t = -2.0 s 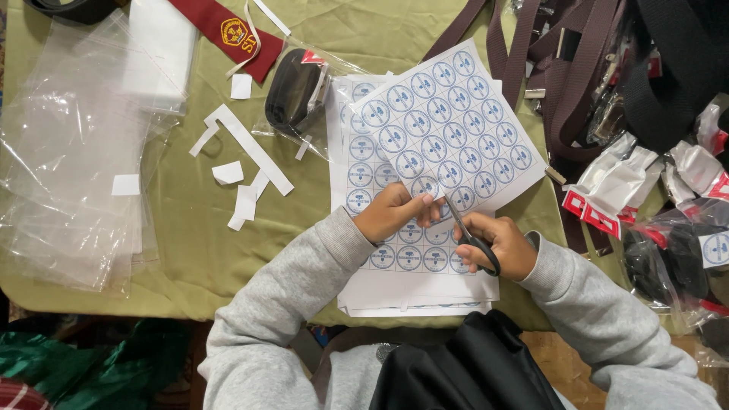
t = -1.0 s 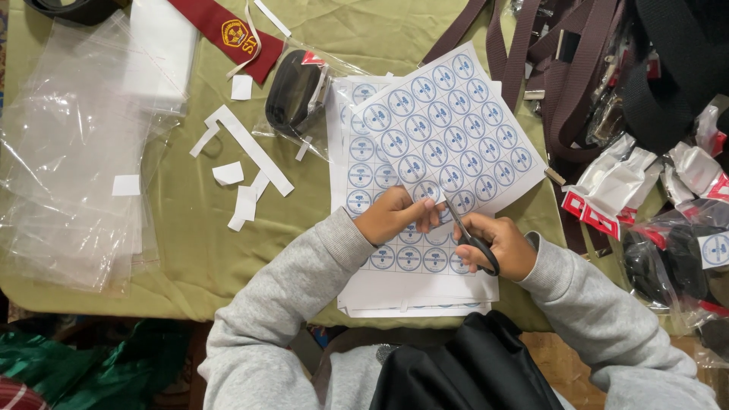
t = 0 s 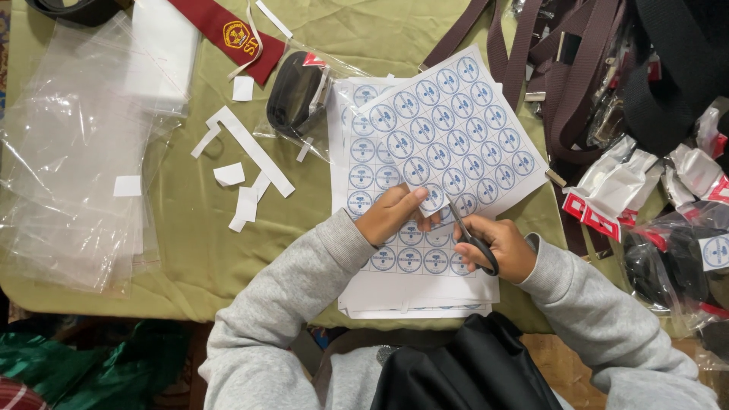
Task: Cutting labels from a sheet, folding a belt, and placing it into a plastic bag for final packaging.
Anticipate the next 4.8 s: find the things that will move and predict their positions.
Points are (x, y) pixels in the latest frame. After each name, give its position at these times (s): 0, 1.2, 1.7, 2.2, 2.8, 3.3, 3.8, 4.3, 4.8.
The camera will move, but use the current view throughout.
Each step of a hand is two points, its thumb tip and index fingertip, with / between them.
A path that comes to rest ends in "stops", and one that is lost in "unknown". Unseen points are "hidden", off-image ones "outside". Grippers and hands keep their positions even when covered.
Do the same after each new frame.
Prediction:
left hand: (425, 187)/(439, 213) (430, 199)/(438, 217) (432, 200)/(438, 220) (435, 205)/(436, 228) (433, 204)/(433, 227) (436, 210)/(429, 233) (437, 211)/(428, 236) stops

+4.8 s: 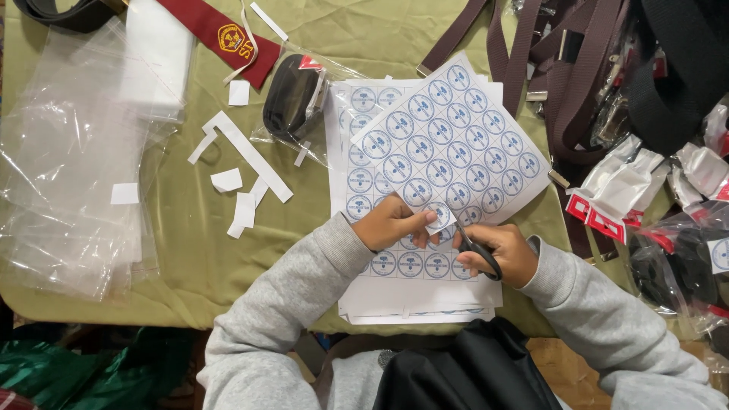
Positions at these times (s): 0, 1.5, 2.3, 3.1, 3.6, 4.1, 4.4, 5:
sheet of round blue labels: (452, 143) (451, 152) (450, 153) (450, 153) (445, 158) (388, 150) (413, 155) (365, 148)
black-handled scissors: (468, 241) (466, 246) (468, 248) (468, 246) (471, 253) (466, 270) (468, 257) (462, 250)
left hand: (438, 217)/(427, 243) (424, 209)/(426, 223) (428, 213)/(429, 223) (429, 206)/(433, 201) (434, 224)/(430, 233) (413, 193)/(419, 212) (424, 203)/(423, 215) (439, 199)/(440, 199)
right hand: (458, 256)/(456, 248) (456, 259)/(456, 256) (457, 267)/(460, 258) (456, 261)/(458, 256) (458, 270)/(461, 264) (450, 281)/(450, 264) (454, 272)/(453, 259) (451, 268)/(449, 255)

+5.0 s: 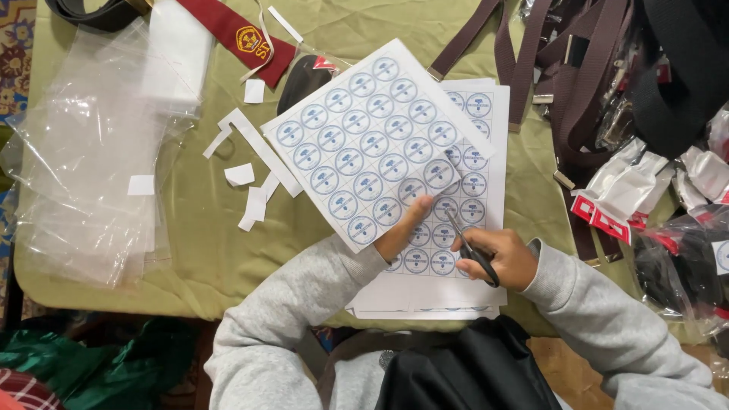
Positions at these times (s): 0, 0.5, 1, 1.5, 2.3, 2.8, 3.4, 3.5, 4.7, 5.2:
sheet of round blue labels: (376, 143) (397, 154) (395, 151) (396, 151) (396, 152) (399, 152) (401, 148) stops
left hand: (447, 193)/(448, 196) (451, 216)/(441, 210) (447, 210)/(437, 215) (385, 213)/(387, 214) (440, 220)/(446, 215) (447, 224)/(453, 215) (425, 224)/(437, 200) (433, 225)/(432, 200) (452, 206)/(447, 222) (452, 207)/(450, 222)

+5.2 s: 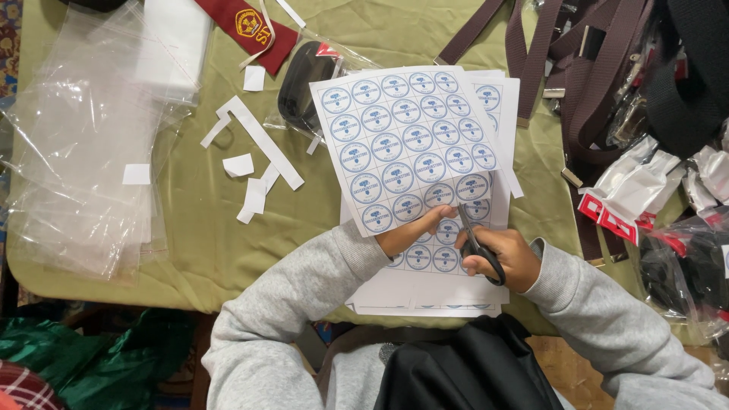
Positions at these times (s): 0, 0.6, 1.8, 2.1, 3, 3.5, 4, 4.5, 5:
left hand: (454, 205)/(452, 219) (458, 207)/(451, 221) (458, 205)/(447, 204) (439, 188)/(431, 186) (376, 203)/(374, 196) (377, 206)/(374, 197) (376, 208)/(372, 195) (377, 212)/(373, 197) (380, 214)/(374, 196)

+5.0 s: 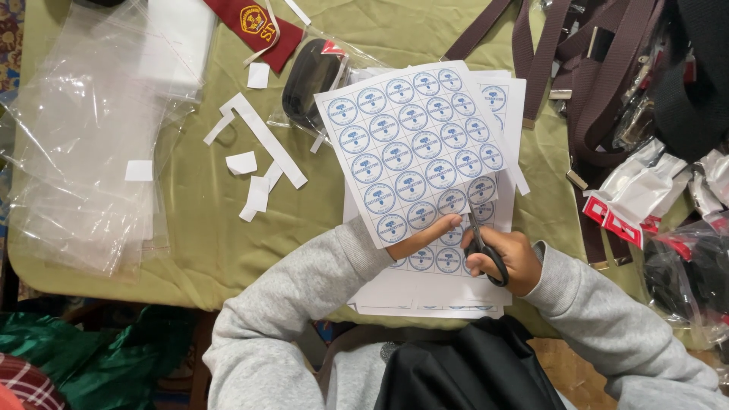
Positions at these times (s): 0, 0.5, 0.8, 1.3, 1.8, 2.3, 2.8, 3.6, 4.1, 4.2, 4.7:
sheet of round blue labels: (416, 149) (414, 149) (417, 151) (419, 152) (418, 151) (422, 155) (421, 155) (427, 158) stops
left hand: (382, 216)/(376, 197) (382, 215)/(376, 196) (382, 215)/(375, 194) (383, 215)/(375, 192) (383, 215)/(374, 190) (383, 216)/(374, 189) (460, 213)/(444, 170) (471, 222)/(450, 172) (464, 209)/(446, 169) (466, 208)/(449, 173) (456, 220)/(440, 173)

